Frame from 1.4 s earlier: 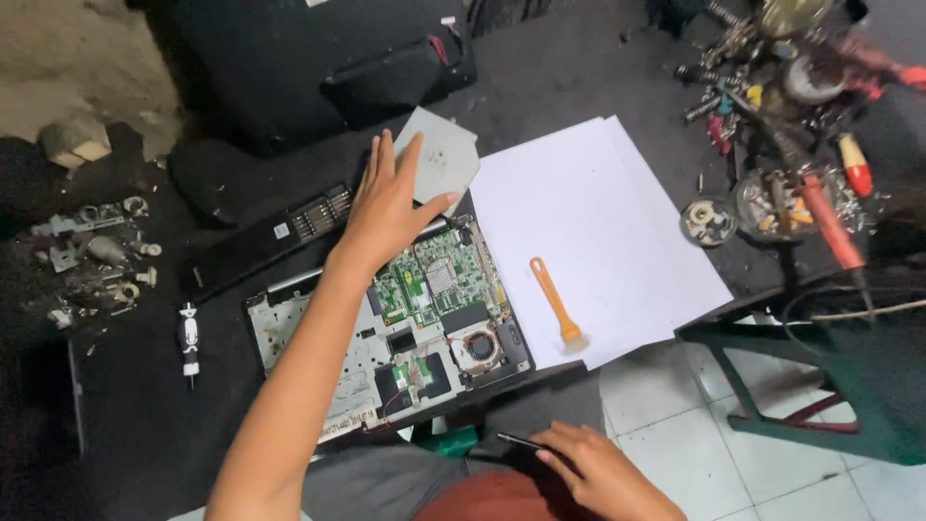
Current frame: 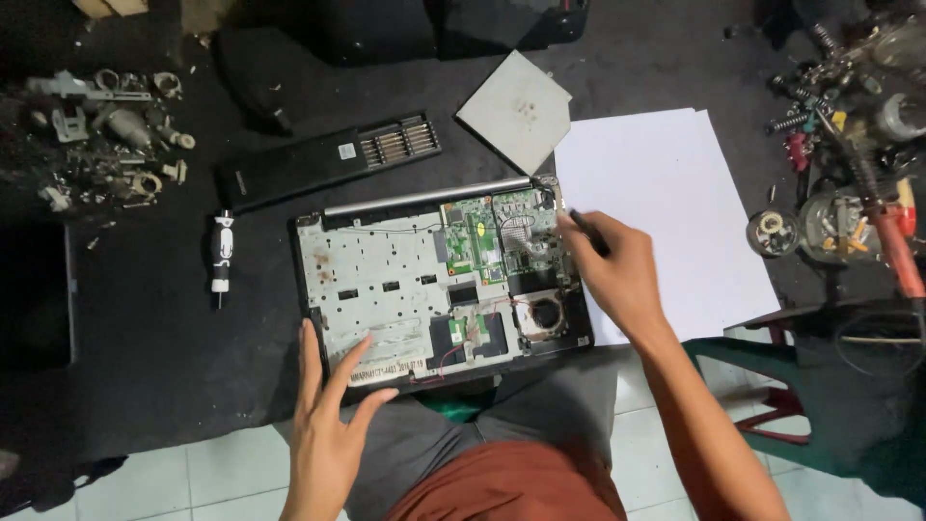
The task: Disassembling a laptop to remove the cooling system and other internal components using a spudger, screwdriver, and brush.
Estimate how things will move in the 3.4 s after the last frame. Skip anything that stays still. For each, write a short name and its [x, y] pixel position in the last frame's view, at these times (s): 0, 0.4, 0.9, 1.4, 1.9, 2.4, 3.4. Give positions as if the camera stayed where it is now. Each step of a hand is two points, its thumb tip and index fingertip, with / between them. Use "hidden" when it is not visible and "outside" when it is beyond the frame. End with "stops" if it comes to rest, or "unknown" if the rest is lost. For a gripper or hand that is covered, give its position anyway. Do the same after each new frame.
slim black screwdriver: [587, 232] [549, 204] [536, 209] [531, 208] [540, 209] [543, 222] [619, 248]
left hand: [386, 390]/[368, 333] [386, 381]/[365, 321] [500, 284]/[501, 242] [502, 261]/[502, 230] [500, 262]/[501, 234] [505, 262]/[504, 225] [528, 258]/[520, 211]
right hand: [560, 222]/[560, 246] [532, 207]/[536, 216] [536, 215]/[532, 199] [538, 219]/[538, 203] [535, 219]/[539, 207] [542, 229]/[541, 217] [606, 253]/[611, 237]

